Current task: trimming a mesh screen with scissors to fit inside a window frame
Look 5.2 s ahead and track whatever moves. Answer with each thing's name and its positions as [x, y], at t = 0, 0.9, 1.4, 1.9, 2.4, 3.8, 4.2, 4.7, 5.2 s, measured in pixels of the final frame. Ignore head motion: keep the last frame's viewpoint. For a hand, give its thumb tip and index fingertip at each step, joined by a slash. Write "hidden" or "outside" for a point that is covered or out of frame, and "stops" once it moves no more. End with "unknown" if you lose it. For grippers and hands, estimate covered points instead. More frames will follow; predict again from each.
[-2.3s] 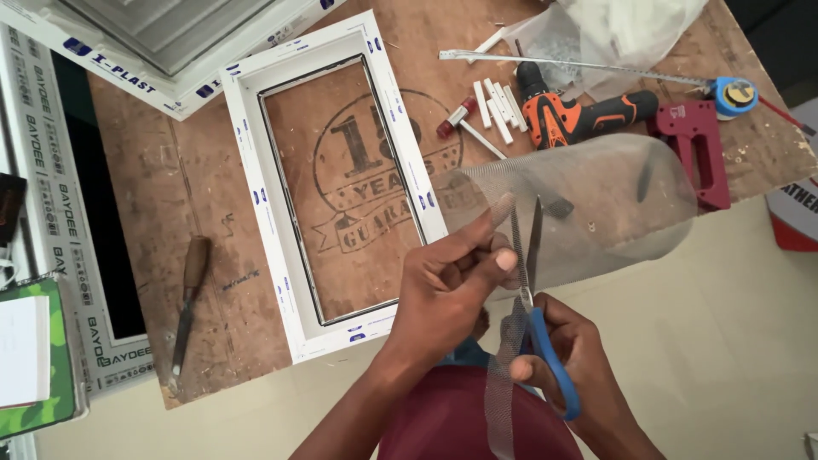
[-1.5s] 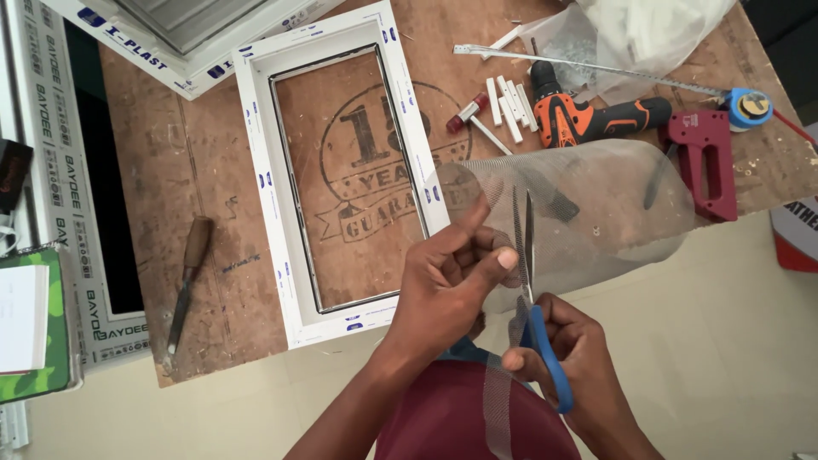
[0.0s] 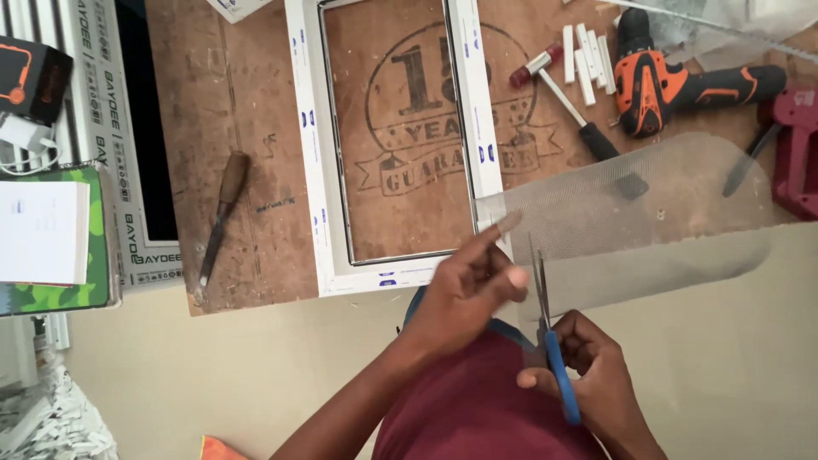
blue-handled scissors: [547, 335] [540, 331] [543, 330] [544, 329] [545, 325] stops
grey mesh screen: [633, 227] [609, 227] [611, 227] [612, 228] [615, 234] stops
left hand: [522, 280]/[515, 220] [515, 280]/[491, 205] [517, 281]/[492, 207] [514, 284]/[488, 211] [519, 290]/[495, 220] [525, 274]/[503, 225] stops
right hand: [521, 376]/[551, 351] [518, 377]/[527, 349] [525, 377]/[528, 348] [515, 371]/[536, 362] [517, 366]/[534, 352] [515, 361]/[541, 351] [519, 361]/[535, 348] [520, 361]/[531, 349] [516, 362]/[533, 355]

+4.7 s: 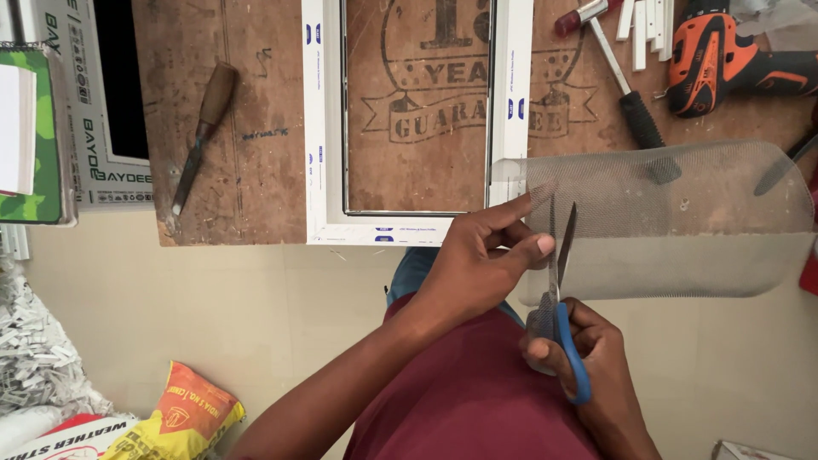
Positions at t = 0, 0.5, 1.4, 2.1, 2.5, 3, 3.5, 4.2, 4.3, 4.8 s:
grey mesh screen: [662, 225] [661, 224] [658, 231] [656, 234] [656, 234] [656, 234] [656, 241] stops
left hand: [548, 241]/[533, 195] [547, 243]/[534, 197] [552, 258]/[541, 206] [548, 254]/[542, 204] [549, 258]/[552, 216] [543, 260]/[539, 210] [543, 270]/[549, 226] [551, 275]/[551, 225] [551, 274]/[552, 211] [564, 247]/[565, 197]
right hand: [527, 341]/[536, 328] [521, 340]/[537, 333] [523, 334]/[538, 327] [534, 343]/[535, 332] [532, 343]/[532, 331] [523, 339]/[538, 335] [528, 336]/[533, 324] [528, 338]/[544, 340] [527, 339]/[548, 341] [540, 347]/[548, 335]

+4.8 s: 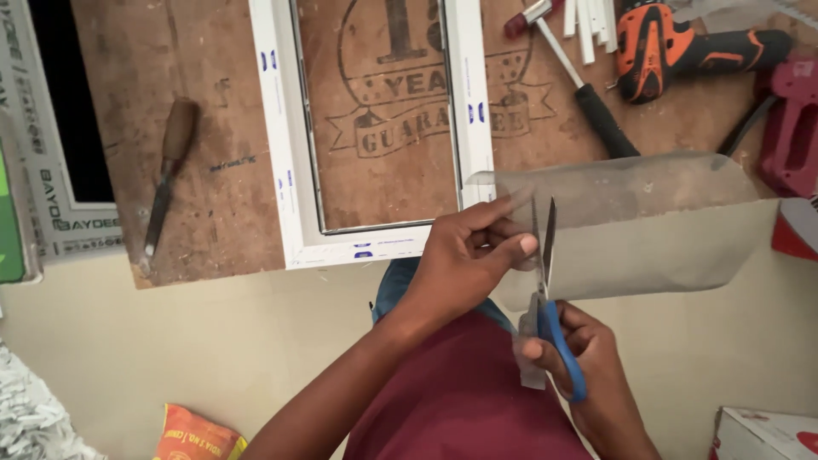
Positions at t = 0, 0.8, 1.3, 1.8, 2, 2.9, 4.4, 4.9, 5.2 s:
blue-handled scissors: [546, 300] [536, 306] [535, 303] [533, 306] [533, 307] [536, 311] stops
left hand: [531, 244]/[527, 195] [528, 250]/[522, 207] [526, 255]/[517, 208] [523, 257]/[509, 202] [522, 258]/[507, 201] [521, 262]/[505, 192] [519, 269]/[512, 198] [521, 269]/[511, 201] [522, 272]/[516, 206]
right hand: [520, 344]/[528, 329] [514, 347]/[515, 337] [512, 342]/[515, 334] [515, 345]/[513, 333] [514, 343]/[514, 335] [508, 349]/[522, 345] [520, 353]/[525, 344] [512, 352]/[522, 340] [509, 354]/[525, 347]

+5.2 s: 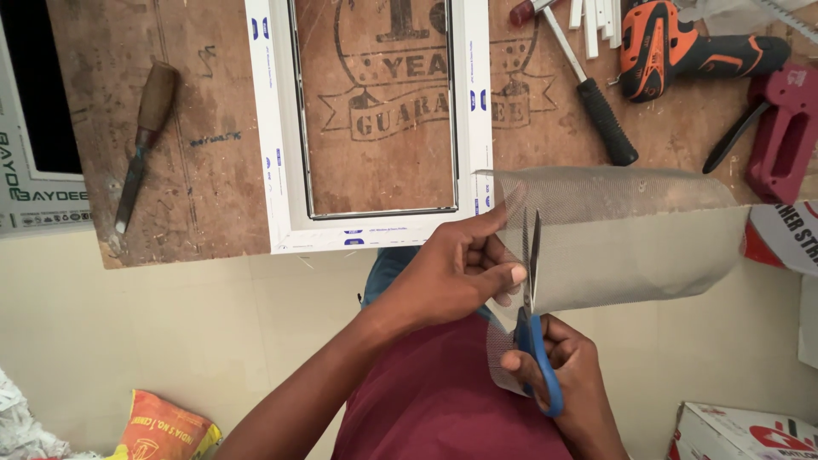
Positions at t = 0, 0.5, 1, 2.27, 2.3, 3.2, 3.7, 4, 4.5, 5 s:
blue-handled scissors: [530, 314] [528, 313] [529, 314] [544, 300] stops
grey mesh screen: [613, 238] [614, 238] [611, 225] [654, 227] [654, 227] [650, 233] [644, 235] stops
left hand: [521, 273]/[515, 205] [516, 270]/[518, 209] [514, 272]/[510, 196] [543, 241]/[546, 171] [543, 241]/[543, 173] [542, 252]/[544, 191] [536, 265]/[527, 174] [539, 266]/[530, 175] [530, 277]/[528, 182] [539, 237]/[539, 180]
right hand: [502, 354]/[517, 346] [513, 361]/[515, 349] [503, 355]/[517, 349] [523, 343]/[523, 331] [524, 344]/[523, 331] [513, 342]/[518, 337] [513, 342]/[515, 330] [508, 340]/[516, 330] [509, 337]/[515, 330] [507, 337]/[533, 342]

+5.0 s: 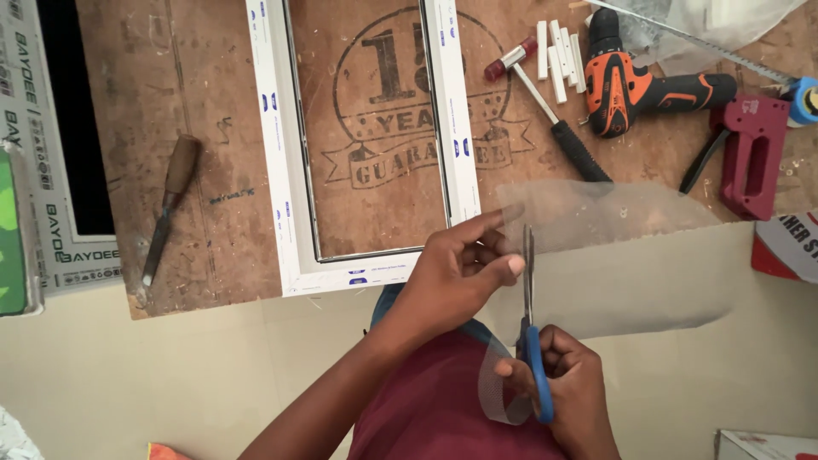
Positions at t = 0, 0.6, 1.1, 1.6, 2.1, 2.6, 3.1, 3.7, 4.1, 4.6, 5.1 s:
blue-handled scissors: [530, 325] [537, 318] [535, 319] [533, 318] [544, 293] [508, 212] [497, 189] [528, 171] [493, 140] [471, 130] [446, 132]
grey mesh screen: [608, 259] [626, 258] [624, 261] [624, 267] [634, 229] [556, 141] [532, 93] [455, 38] [426, 47] [434, 55] [425, 56]
left hand: [518, 263]/[516, 211] [524, 266]/[517, 203] [524, 271]/[519, 208] [521, 283]/[512, 216] [523, 266]/[525, 176] [461, 174]/[459, 104] [431, 89]/[438, 69] [407, 14]/outside [362, 7]/outside [361, 33]/[365, 20] [343, 44]/[347, 43]
right hand: [500, 362]/[527, 367] [517, 360]/[518, 345] [510, 359]/[518, 348] [513, 360]/[512, 347] [514, 342]/[537, 326] [473, 266]/[503, 250] [466, 241]/[495, 230] [478, 242]/[514, 199] [463, 219]/[477, 161] [464, 203]/[469, 168] [453, 201]/[452, 175]

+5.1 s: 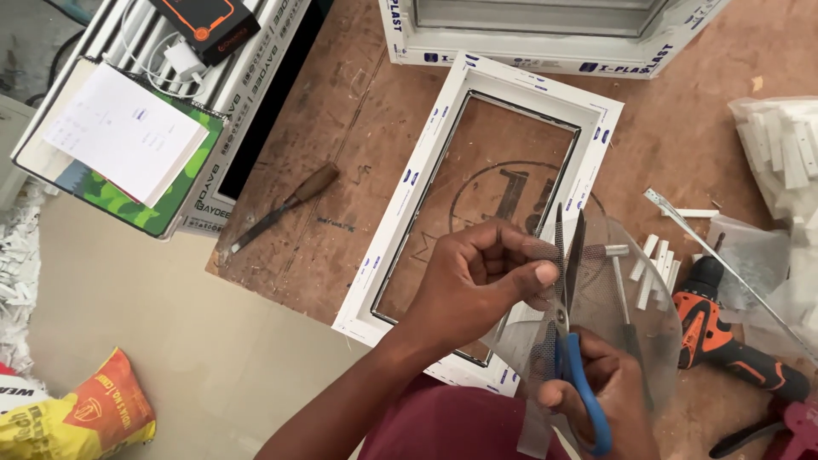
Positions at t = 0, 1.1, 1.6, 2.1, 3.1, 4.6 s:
blue-handled scissors: [564, 327] [560, 323] [560, 322] [562, 329] [557, 332] [771, 365]
grey mesh screen: [601, 313] [595, 313] [602, 317] [599, 322] [579, 325] [628, 364]
left hand: [546, 269]/[543, 257] [541, 279]/[538, 267] [565, 265]/[554, 245] [550, 260]/[550, 254] [539, 271]/[538, 273] [453, 134]/[408, 55]
right hand: [547, 396]/[545, 354] [532, 374]/[544, 361] [525, 370]/[547, 362] [546, 386]/[549, 353] [540, 395]/[550, 380] [712, 379]/[734, 395]

